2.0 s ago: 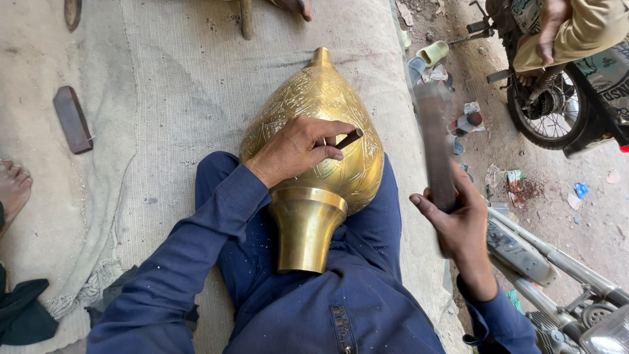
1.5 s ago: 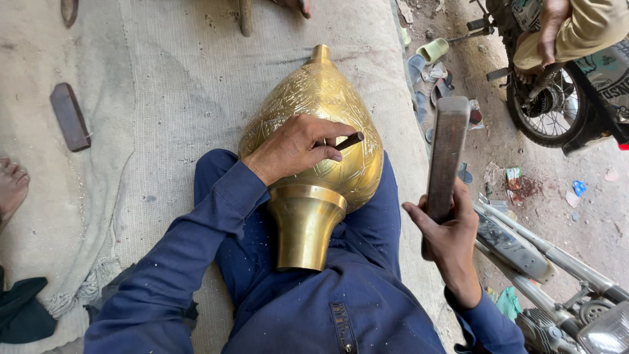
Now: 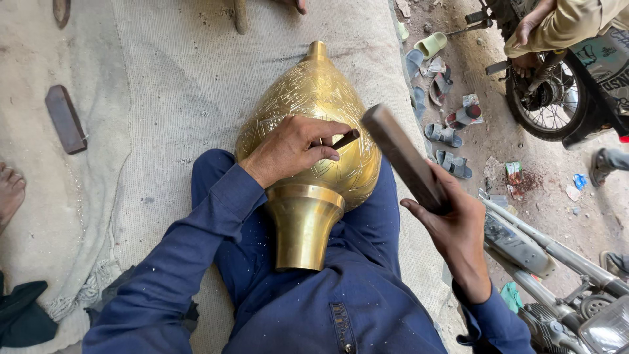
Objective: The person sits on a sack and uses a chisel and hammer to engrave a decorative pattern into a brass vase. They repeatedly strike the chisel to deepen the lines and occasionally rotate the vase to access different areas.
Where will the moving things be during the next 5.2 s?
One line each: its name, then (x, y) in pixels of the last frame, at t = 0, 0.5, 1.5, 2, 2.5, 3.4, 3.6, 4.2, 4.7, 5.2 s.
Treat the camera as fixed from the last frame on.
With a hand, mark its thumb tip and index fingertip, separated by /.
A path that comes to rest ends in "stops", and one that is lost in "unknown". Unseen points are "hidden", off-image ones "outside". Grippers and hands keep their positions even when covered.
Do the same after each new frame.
small steel chisel: (343, 142) (340, 148) (340, 142) (338, 146) (334, 154) (337, 141) (338, 144) (338, 151) (327, 145) (333, 142)
long dark wooden mallet bar: (418, 175) (419, 179) (450, 163) (432, 177) (402, 187) (435, 160) (446, 164) (407, 178) (401, 175) (443, 150)
left hand: (338, 158)/(351, 128) (335, 161)/(350, 133) (339, 159)/(345, 130) (334, 161)/(345, 132) (333, 166)/(345, 141) (338, 157)/(340, 128) (337, 159)/(342, 131) (337, 166)/(344, 140) (334, 159)/(335, 134) (336, 156)/(335, 131)
right hand: (404, 205)/(428, 165) (399, 210)/(429, 172) (409, 194)/(436, 159) (406, 206)/(437, 161) (399, 214)/(429, 176) (405, 197)/(435, 147) (409, 203)/(438, 152) (399, 212)/(427, 166) (397, 205)/(413, 159) (405, 191)/(434, 133)

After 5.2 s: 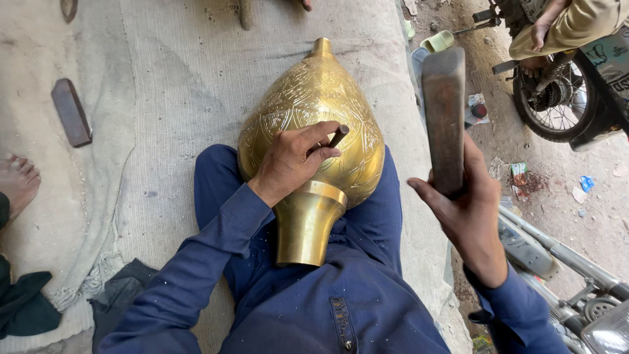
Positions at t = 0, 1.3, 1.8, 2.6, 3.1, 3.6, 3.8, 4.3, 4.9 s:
small steel chisel: (336, 139) (335, 149) (323, 141) (321, 143) (325, 143) (325, 144) (324, 143) (322, 149) (303, 148)
long dark wooden mallet bar: (447, 148) (403, 178) (402, 171) (414, 133) (401, 151) (386, 147) (386, 146) (386, 146) (392, 165)
left hand: (340, 153)/(338, 127) (337, 163)/(340, 140) (333, 154)/(331, 132) (332, 153)/(325, 130) (335, 155)/(325, 133) (332, 153)/(324, 134) (331, 154)/(324, 131) (330, 157)/(321, 138) (317, 150)/(310, 137)
right hand: (408, 189)/(439, 130) (396, 208)/(427, 163) (398, 201)/(414, 152) (401, 161)/(431, 94) (393, 177)/(394, 121) (380, 179)/(391, 120) (381, 180)/(385, 120) (377, 182)/(389, 121) (392, 192)/(397, 141)

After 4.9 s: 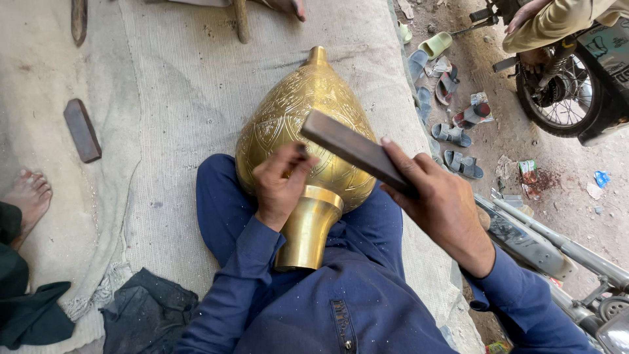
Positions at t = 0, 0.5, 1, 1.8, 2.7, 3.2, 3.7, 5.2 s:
small steel chisel: (299, 153) (313, 120) (319, 120) (316, 123) stops
long dark wooden mallet bar: (386, 166) (409, 148) (441, 101) (408, 84) (417, 110) (409, 80) (407, 87) (435, 113)
left hand: (313, 155)/(305, 143) (324, 130)/(311, 101) (329, 129)/(315, 99) (328, 132)/(310, 102) (326, 132)/(312, 106) stops
right hand: (387, 194)/(389, 142) (403, 163)/(399, 116) (411, 112)/(392, 67) (404, 112)/(378, 56) (403, 128)/(386, 82) (408, 107)/(392, 54) (399, 116)/(378, 59) (407, 130)/(387, 80)

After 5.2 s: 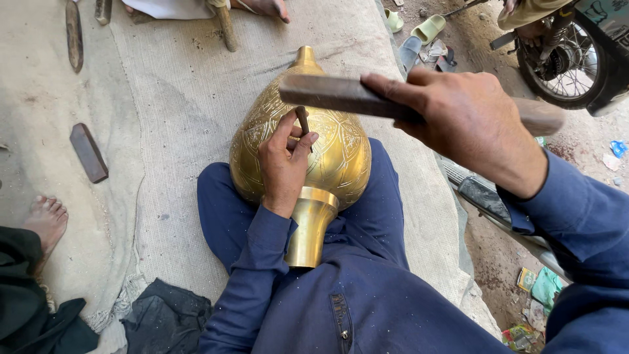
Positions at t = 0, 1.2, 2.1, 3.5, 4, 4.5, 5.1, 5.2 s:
long dark wooden mallet bar: (418, 103) (418, 114) (409, 128) (416, 110) (400, 112) (398, 109) (403, 134) (398, 129)
left hand: (316, 135)/(301, 107) (320, 139)/(304, 115) (315, 137)/(301, 110) (319, 139)/(304, 115) (321, 142)/(306, 118) (322, 142)/(307, 120) (314, 138)/(299, 110) (315, 139)/(301, 110)
right hand: (393, 123)/(366, 76) (394, 143)/(366, 85) (394, 141)/(375, 95) (399, 128)/(370, 82) (393, 136)/(375, 85) (391, 136)/(380, 82) (392, 151)/(386, 108) (390, 148)/(387, 110)

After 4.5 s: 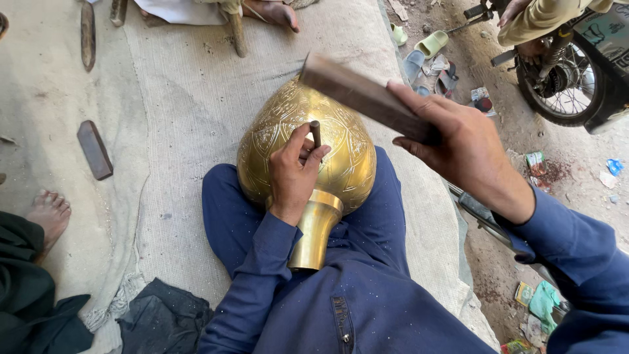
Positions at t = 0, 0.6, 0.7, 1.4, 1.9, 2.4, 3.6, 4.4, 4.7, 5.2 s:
long dark wooden mallet bar: (405, 116) (407, 142) (402, 137) (399, 98) (393, 95) (409, 117) (410, 109) (388, 103) (406, 118) (412, 118)
right hand: (397, 142)/(388, 89) (396, 158)/(392, 116) (394, 155)/(393, 118) (389, 112)/(393, 87) (392, 118)/(396, 100) (403, 123)/(404, 102) (396, 119)/(391, 97) (385, 122)/(389, 104) (397, 119)/(395, 101) (395, 119)/(390, 97)

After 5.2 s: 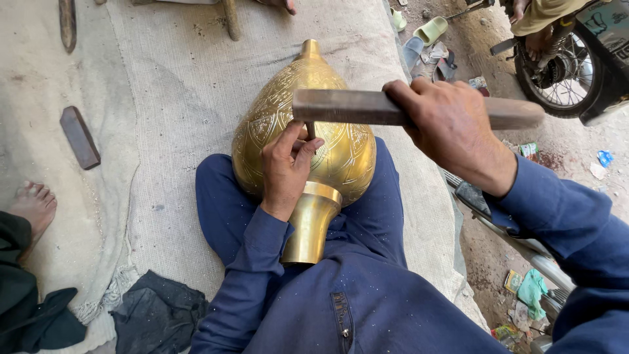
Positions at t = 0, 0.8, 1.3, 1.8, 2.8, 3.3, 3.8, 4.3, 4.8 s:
long dark wooden mallet bar: (415, 109) (399, 113) (401, 116) (415, 124) (395, 116) (389, 124) (389, 136) (406, 136) (392, 121)
left hand: (321, 139)/(310, 111) (325, 144)/(315, 119) (325, 148)/(315, 124) (318, 143)/(310, 123) (323, 144)/(311, 118) (323, 146)/(310, 123) (324, 148)/(313, 133) (317, 145)/(306, 123) (319, 145)/(312, 122)
right hand: (396, 110)/(393, 86) (394, 120)/(393, 97) (402, 122)/(397, 97) (407, 131)/(401, 102) (387, 159)/(375, 95) (385, 159)/(378, 97) (385, 161)/(377, 105) (392, 154)/(380, 104) (381, 156)/(379, 95)

